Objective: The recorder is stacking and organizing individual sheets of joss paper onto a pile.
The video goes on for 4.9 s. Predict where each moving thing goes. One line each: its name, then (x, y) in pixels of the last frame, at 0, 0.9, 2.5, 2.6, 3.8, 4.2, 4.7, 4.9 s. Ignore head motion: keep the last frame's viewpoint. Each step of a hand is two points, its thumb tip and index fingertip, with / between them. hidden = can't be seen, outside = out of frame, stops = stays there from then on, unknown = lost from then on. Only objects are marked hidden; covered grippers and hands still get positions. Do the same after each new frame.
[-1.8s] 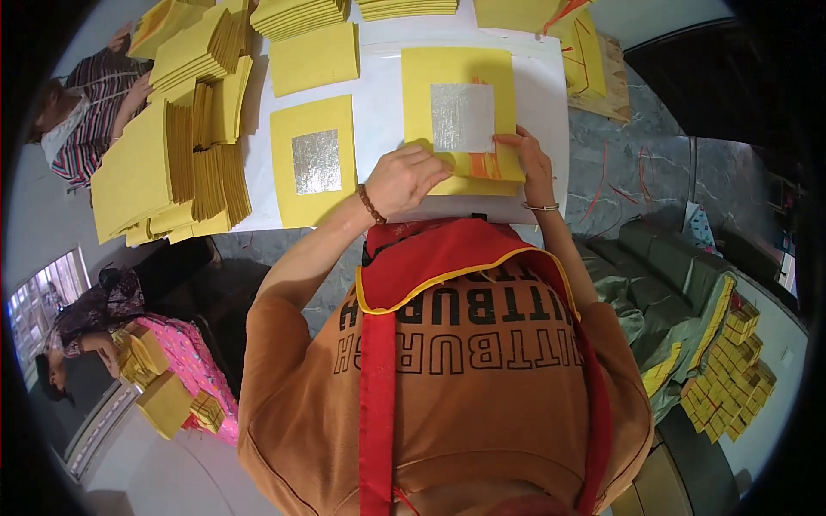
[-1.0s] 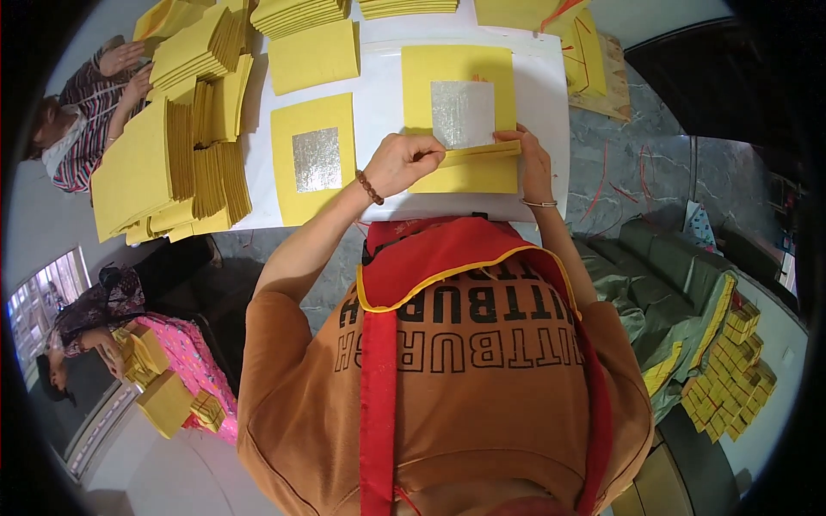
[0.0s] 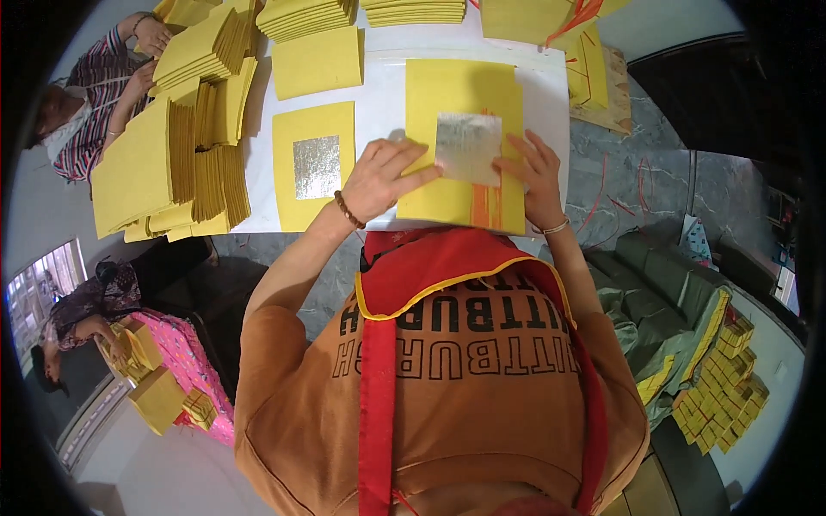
yellow joss paper sheets with silver foil: (465, 152) (465, 123) (464, 122) (463, 122) (320, 62) (312, 58) (319, 60) (320, 60)
left hand: (408, 176)/(435, 166) (429, 120)/(412, 132) (467, 172)/(479, 131) (467, 173)/(481, 133) (329, 90)/(339, 57) (326, 80)/(330, 53) (325, 93)/(341, 58) (321, 91)/(338, 61)
right hand: (505, 178)/(503, 161) (502, 145)/(512, 121) (467, 201)/(478, 159) (470, 197)/(479, 158) (539, 158)/(533, 151) (533, 159)/(527, 152) stops

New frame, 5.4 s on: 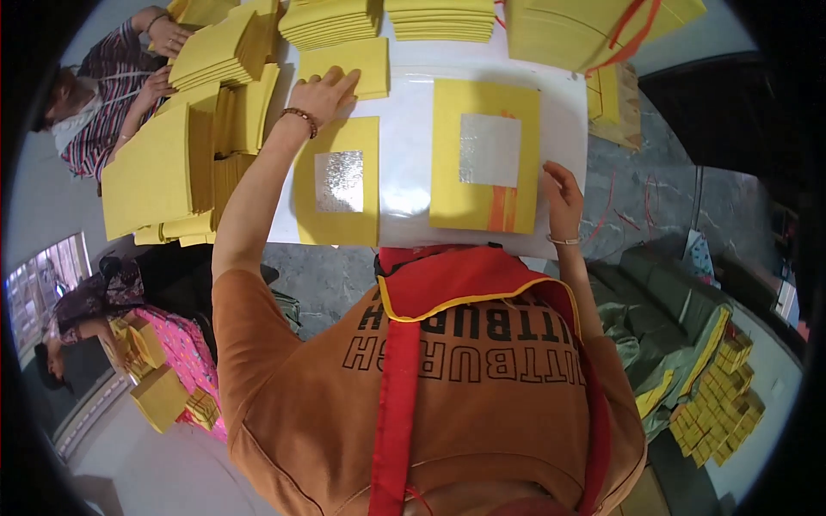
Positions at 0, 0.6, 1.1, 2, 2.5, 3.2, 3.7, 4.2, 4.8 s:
yellow joss paper sheets with silver foil: (485, 155) (485, 155) (485, 155) (487, 151) (489, 150) (484, 172) (488, 153) stops
left hand: (351, 98)/(360, 74) (451, 160)/(427, 131) (463, 228)/(482, 195) (469, 195)/(466, 192) (463, 200)/(469, 185) (436, 210)/(453, 199) (449, 153)/(429, 154) (452, 140)/(427, 143) (489, 174)/(495, 139)
right hand: (548, 177)/(549, 164) (544, 181)/(542, 152) (530, 195)/(511, 169) (549, 177)/(514, 169) (513, 195)/(512, 171) (517, 222)/(508, 204) (520, 179)/(542, 141) (516, 174)/(523, 150) (516, 175)/(524, 152)

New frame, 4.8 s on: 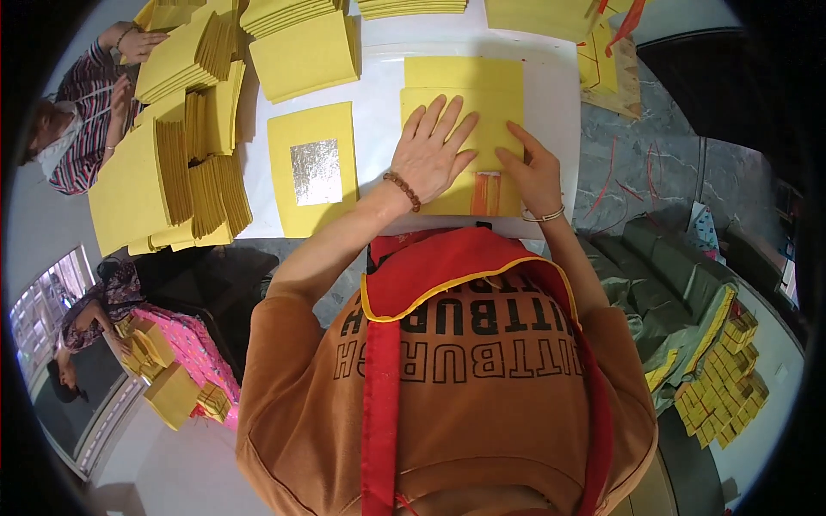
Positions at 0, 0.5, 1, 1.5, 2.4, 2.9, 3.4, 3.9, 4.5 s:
yellow joss paper sheets with silver foil: (462, 130) (465, 129) (454, 79) (313, 54) (308, 52) stops
left hand: (471, 153)/(475, 116) (460, 161)/(471, 123) (410, 109)/(432, 77) (307, 74)/(320, 44) unknown
right hand: (501, 153)/(510, 127) (460, 201)/(471, 154) (591, 141)/(581, 129) (580, 148)/(574, 141) (560, 123)/(558, 105) (538, 129)/(540, 108) (540, 139)/(536, 109) (527, 157)/(500, 150) (544, 150)/(506, 156)

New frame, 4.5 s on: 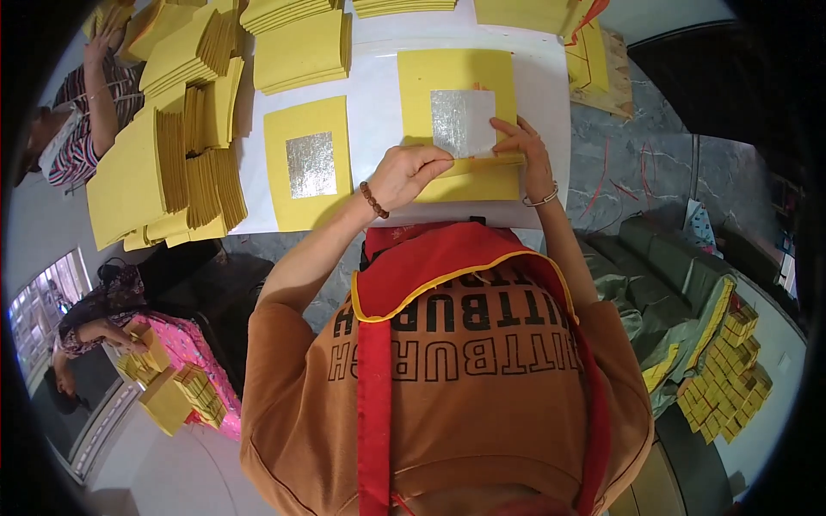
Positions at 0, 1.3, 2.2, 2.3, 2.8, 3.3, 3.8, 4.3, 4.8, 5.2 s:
yellow joss paper sheets with silver foil: (460, 121) (459, 117) (460, 132) (459, 129) (458, 122) (456, 120) (456, 118) (455, 116) (400, 122) (303, 50)
left hand: (448, 165)/(447, 162) (440, 152)/(442, 152) (419, 146)/(409, 148) (420, 134)/(407, 145) (420, 122)/(396, 136) (420, 111)/(400, 105) (476, 154)/(470, 110) (457, 175)/(458, 130) (390, 112)/(406, 79) (285, 70)/(301, 40)
right hand: (533, 136)/(496, 146) (506, 148)/(495, 129) (497, 161)/(500, 141) (500, 147)/(509, 122) (491, 133)/(498, 111) (491, 131)/(501, 111) (476, 148)/(486, 113) (463, 156)/(467, 119) (561, 134)/(560, 122) (546, 139)/(539, 131)

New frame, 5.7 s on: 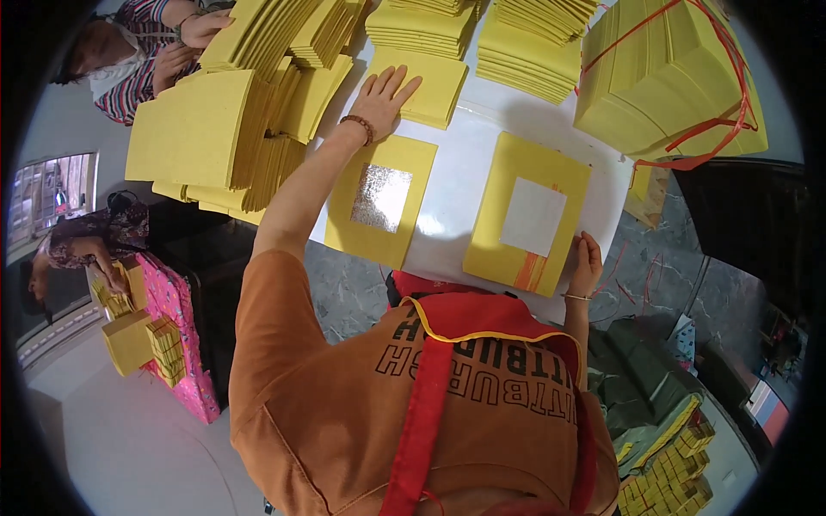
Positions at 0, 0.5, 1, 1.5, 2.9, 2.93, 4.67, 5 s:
left hand: (394, 107)/(419, 77) (421, 134)/(444, 91) (483, 272)/(510, 255) (495, 249)/(494, 243) (486, 245)/(497, 231) (482, 245)/(497, 228) (508, 218)/(516, 195) (526, 241)/(541, 210)
right hand: (583, 242)/(582, 232) (554, 248)/(562, 230) (556, 239)/(550, 233) (566, 237)/(550, 232) (545, 250)/(549, 234) (546, 250)/(549, 235) (552, 231)/(564, 222) (548, 239)/(565, 225)

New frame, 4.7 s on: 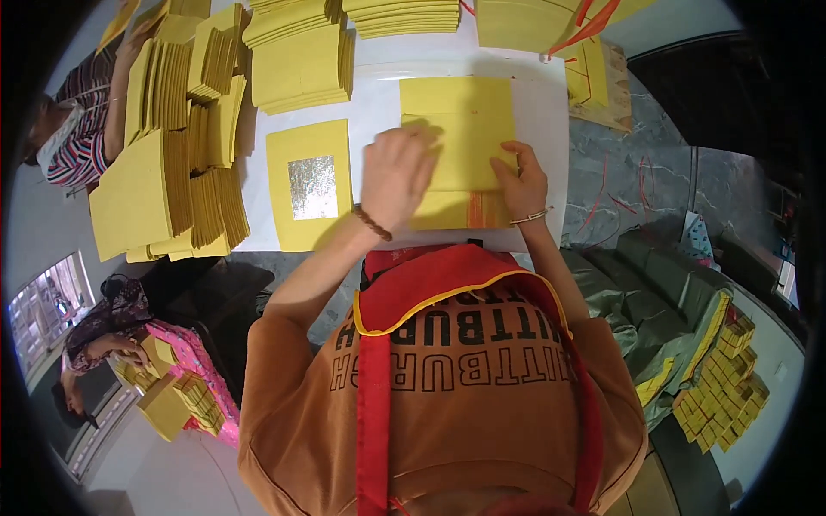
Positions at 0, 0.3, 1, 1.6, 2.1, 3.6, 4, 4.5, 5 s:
yellow joss paper sheets with silver foil: (458, 152) (457, 153) (454, 154) (287, 64) (297, 74) (288, 66) stops
left hand: (433, 162)/(430, 136) (470, 179)/(472, 141) (465, 178)/(478, 145) (288, 90)/(303, 56) (304, 105)/(318, 61) (442, 212)/(441, 203) (434, 196)/(435, 192) (432, 186)/(432, 191) (430, 185)/(431, 191)
right hand: (495, 160)/(506, 146) (492, 169)/(506, 148) (536, 164)/(531, 149) (537, 171)/(531, 162) (528, 173)/(524, 163) (511, 149)/(498, 148) stops

